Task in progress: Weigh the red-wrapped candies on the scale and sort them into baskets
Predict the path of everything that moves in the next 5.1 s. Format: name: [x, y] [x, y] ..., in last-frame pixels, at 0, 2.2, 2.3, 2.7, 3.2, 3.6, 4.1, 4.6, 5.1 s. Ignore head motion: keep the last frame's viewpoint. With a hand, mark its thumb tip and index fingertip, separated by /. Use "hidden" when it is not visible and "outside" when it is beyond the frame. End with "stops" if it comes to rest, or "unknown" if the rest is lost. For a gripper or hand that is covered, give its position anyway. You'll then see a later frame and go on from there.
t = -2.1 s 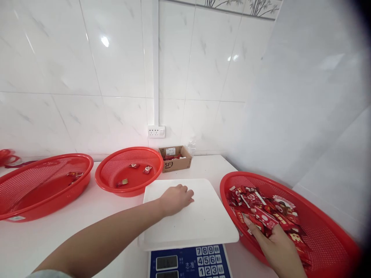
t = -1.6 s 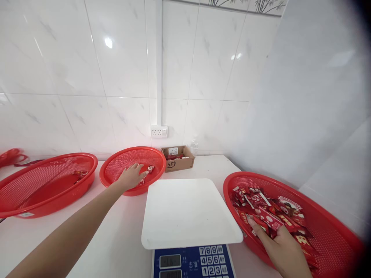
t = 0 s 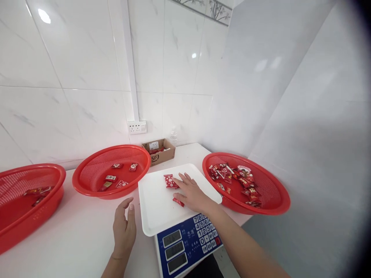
bunch of red-wrapped candies: [173, 188] [182, 178] [182, 178] [182, 178] [182, 178] [182, 178] [182, 178] [182, 178] [175, 188]
pink-wrapped candy: hidden [213, 157] [208, 155] [181, 177] stops
orange-red candy with gold lettering: hidden hidden hidden [200, 165] [190, 170] [189, 176] [186, 179] [186, 189] hidden
right hand: [173, 195]/[172, 179] [214, 165]/[213, 164] [208, 163]/[209, 162] [196, 171]/[193, 169] [187, 173]/[183, 173] [188, 179]/[180, 179] [186, 182]/[178, 177] [184, 202]/[173, 179] [177, 204]/[165, 189]

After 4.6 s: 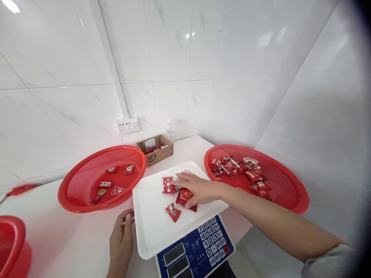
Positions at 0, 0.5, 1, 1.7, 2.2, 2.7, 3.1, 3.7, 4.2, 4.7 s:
orange-red candy with gold lettering: [186, 195] hidden hidden [197, 188] [194, 191] [199, 191] [197, 203] [233, 183] [236, 185] [238, 185]
left hand: [130, 213]/[132, 210] [129, 214]/[132, 211] [130, 215]/[133, 211] [131, 214]/[133, 211] [132, 214]/[134, 212] [131, 214]/[133, 211] [131, 214]/[134, 212] [118, 218]/[117, 211] [189, 186]/[188, 178] [186, 183]/[187, 180]
right hand: [185, 211]/[171, 182] [177, 214]/[163, 196] [185, 199]/[178, 179] [169, 223]/[161, 201] [194, 197]/[187, 186] [201, 191]/[194, 188] [201, 202]/[193, 203] [231, 183]/[228, 180] [236, 185]/[231, 181] [236, 186]/[231, 182]

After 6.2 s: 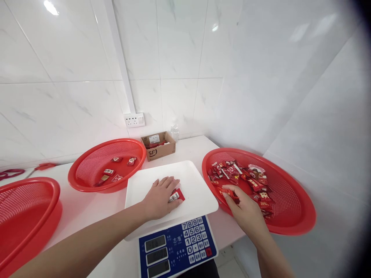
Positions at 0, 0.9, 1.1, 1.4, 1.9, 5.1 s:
empty red plastic basket: [23, 218] [23, 218] [23, 218] outside outside [69, 210]
left hand: [183, 200]/[179, 181] [80, 200]/[67, 189] [68, 206]/[54, 197] [62, 213]/[50, 206] [66, 209]/[80, 192] [14, 238]/outside

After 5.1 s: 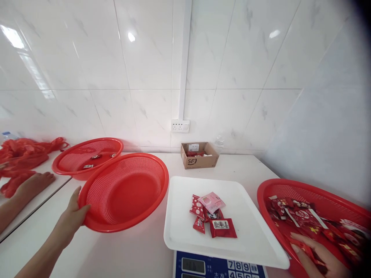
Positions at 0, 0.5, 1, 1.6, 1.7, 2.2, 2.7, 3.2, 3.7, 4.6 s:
empty red plastic basket: [126, 192] [134, 183] [143, 170] [148, 162] stops
bunch of red-wrapped candies: [209, 217] [209, 217] [209, 217] [209, 217] [209, 217] [209, 217] [216, 219] [223, 207] [182, 152] [150, 172]
pink-wrapped candy: [212, 202] [212, 202] [212, 202] [212, 202] [212, 202] [212, 202] [220, 202] hidden hidden hidden
left hand: [91, 198]/[80, 185] [111, 199]/[101, 191] [136, 193]/[127, 185] [146, 187]/[138, 177] [145, 186]/[137, 175] [151, 187]/[139, 173] [236, 248]/[230, 210] [230, 214]/[223, 207] [190, 154]/[185, 153] [167, 160]/[165, 150]

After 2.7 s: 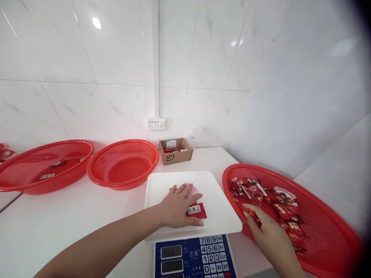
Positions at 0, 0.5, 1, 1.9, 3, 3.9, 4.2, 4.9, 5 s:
bunch of red-wrapped candies: [190, 206] [196, 195] [158, 150] [125, 173] stops
pink-wrapped candy: [194, 191] hidden hidden hidden [134, 169] stops
orange-red candy with gold lettering: [250, 213] [250, 213] [249, 212] [249, 213] [200, 197] [175, 227] [172, 241] [177, 241] [174, 237]
left hand: [204, 227]/[201, 196] [201, 200]/[196, 195] [165, 151]/[161, 150] [143, 158]/[140, 149] [133, 194]/[132, 187] [162, 242]/[163, 225] [168, 255]/[165, 249] [173, 252]/[170, 260] [172, 243]/[170, 248]
right hand: [247, 212]/[242, 206] [247, 212]/[242, 206] [247, 213]/[242, 207] [247, 213]/[242, 207] [201, 196]/[202, 191] [175, 227]/[172, 223] [174, 245]/[170, 235] [177, 241]/[179, 254] [177, 234]/[177, 243]

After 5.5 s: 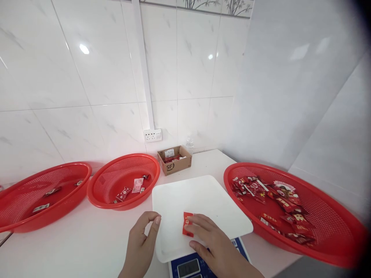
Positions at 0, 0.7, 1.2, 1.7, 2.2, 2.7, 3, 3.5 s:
orange-red candy with gold lettering: [188, 224] [184, 214] stops
left hand: [158, 218]/[160, 224] [154, 217]/[155, 223] [154, 217]/[155, 223] [153, 217]/[154, 222] [151, 217]/[153, 222] stops
right hand: [191, 241]/[182, 231] [187, 243]/[180, 223] [186, 242]/[180, 223] [187, 240]/[180, 223] [187, 241]/[180, 223] [186, 238]/[180, 223] [186, 236]/[180, 221] [185, 233]/[179, 221]

